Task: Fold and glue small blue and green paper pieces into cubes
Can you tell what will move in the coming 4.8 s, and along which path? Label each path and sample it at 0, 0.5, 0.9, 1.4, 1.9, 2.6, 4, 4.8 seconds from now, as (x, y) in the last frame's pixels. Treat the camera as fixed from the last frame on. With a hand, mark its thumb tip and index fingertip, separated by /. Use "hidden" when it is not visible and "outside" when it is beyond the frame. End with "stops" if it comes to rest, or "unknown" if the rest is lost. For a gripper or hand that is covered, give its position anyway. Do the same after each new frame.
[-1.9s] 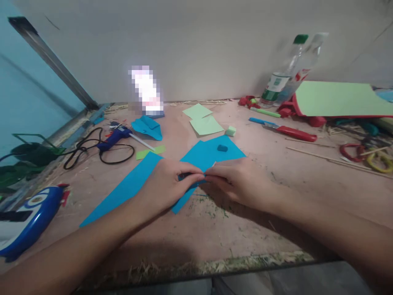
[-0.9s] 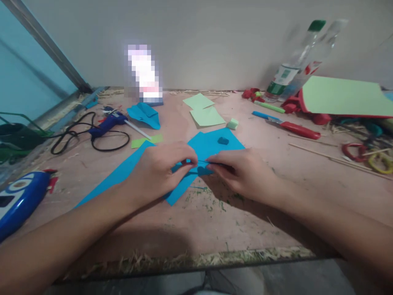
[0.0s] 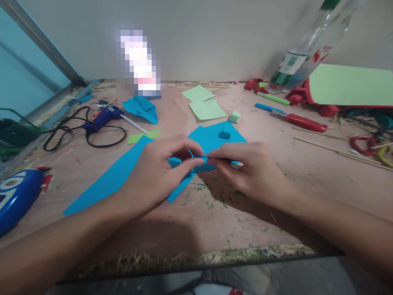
left hand: (202, 159)/(204, 156) (204, 161)/(207, 164) (201, 156)/(200, 162) (202, 159)/(203, 163) (197, 156)/(199, 162) (198, 160)/(196, 165) (202, 164)/(198, 166) (194, 156)/(192, 162)
right hand: (213, 159)/(206, 166) (209, 161)/(205, 167) (208, 159)/(203, 166) (210, 161)/(207, 169) (207, 162)/(204, 165) (206, 163)/(209, 173) (211, 164)/(219, 178) (214, 157)/(213, 168)

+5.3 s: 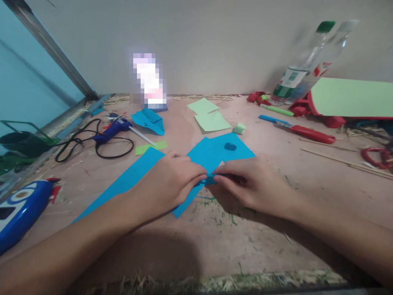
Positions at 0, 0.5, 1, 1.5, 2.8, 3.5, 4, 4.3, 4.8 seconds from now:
narrow blue paper strip: (210, 175) (212, 172) (201, 174) (208, 163) (211, 171) (210, 165) (211, 166) (212, 167) (214, 169)
left hand: (204, 175)/(204, 181) (205, 173)/(202, 179) (198, 167)/(199, 177) (201, 166)/(197, 175) (211, 169)/(211, 176) (210, 166)/(210, 168) unknown
right hand: (217, 178)/(216, 186) (223, 171)/(222, 183) (222, 163)/(213, 154) (212, 164)/(203, 164) (216, 167)/(213, 178) (211, 166)/(206, 174) unknown

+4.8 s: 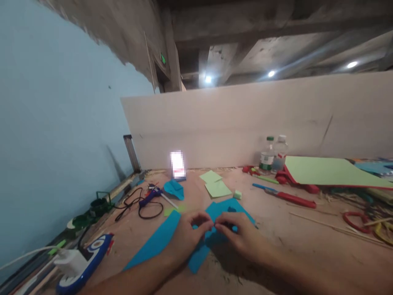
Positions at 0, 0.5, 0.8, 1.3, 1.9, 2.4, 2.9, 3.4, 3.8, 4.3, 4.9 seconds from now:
left hand: (214, 222)/(211, 229) (209, 222)/(209, 225) (209, 224)/(212, 223) (210, 223)/(212, 223) (211, 224)/(213, 228) (212, 224)/(215, 227) (217, 229)/(213, 228) (216, 230)/(213, 228) (213, 227)/(210, 226) (197, 172)/(195, 176) unknown
right hand: (214, 224)/(214, 235) (213, 223)/(210, 230) (214, 225)/(209, 230) (214, 223)/(212, 227) (216, 221)/(211, 228) (216, 220)/(213, 226) (216, 225)/(211, 229) (214, 225)/(213, 231) (214, 228)/(208, 233) (214, 218)/(214, 229) (213, 222)/(212, 235)

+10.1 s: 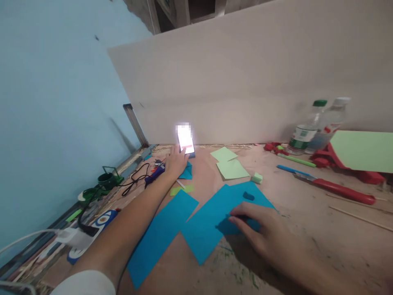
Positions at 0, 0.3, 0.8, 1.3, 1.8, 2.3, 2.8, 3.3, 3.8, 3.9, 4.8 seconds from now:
narrow blue paper strip: (231, 216) (229, 214) (231, 213) (226, 218) (226, 221) (226, 223) (226, 226) (228, 229) (225, 227) (225, 228) (226, 221)
left hand: (190, 154)/(186, 147) (190, 150)/(191, 148) (231, 215)/(233, 212) (224, 219)/(228, 223) (226, 222)/(228, 227) (231, 223)/(227, 227) (233, 236)/(224, 227) (236, 240)/(227, 230) (236, 233)/(222, 225) (237, 235)/(223, 227) (230, 217)/(224, 212)
right hand: (231, 215)/(228, 223) (231, 213)/(229, 221) (233, 212)/(229, 218) (232, 220)/(227, 225) (232, 222)/(230, 226) (231, 224)/(232, 231) (231, 227)/(229, 231) (232, 230)/(227, 234) (230, 233)/(225, 236) (230, 233)/(226, 238) (233, 226)/(226, 226)

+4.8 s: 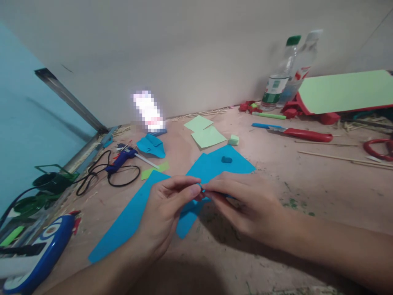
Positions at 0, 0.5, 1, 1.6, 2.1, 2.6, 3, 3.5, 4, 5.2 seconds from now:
narrow blue paper strip: (202, 190) (202, 192) (201, 190) (205, 190) (203, 191) (203, 194) (204, 199) (204, 197) (202, 193) (204, 190)
left hand: (206, 185)/(199, 182) (205, 187)/(194, 185) (206, 190)/(199, 189) (204, 192)/(204, 190) (205, 194)/(203, 194) (207, 193)/(200, 193) (210, 202)/(198, 196) (208, 200)/(202, 193) (208, 194)/(199, 189) (206, 188)/(198, 189)
right hand: (211, 194)/(203, 196) (210, 194)/(200, 197) (208, 193)/(203, 201) (210, 189)/(211, 194) (209, 190)/(204, 193) (210, 192)/(208, 196) (210, 196)/(208, 200) (208, 194)/(202, 200) (206, 196)/(200, 202) (211, 190)/(208, 202)

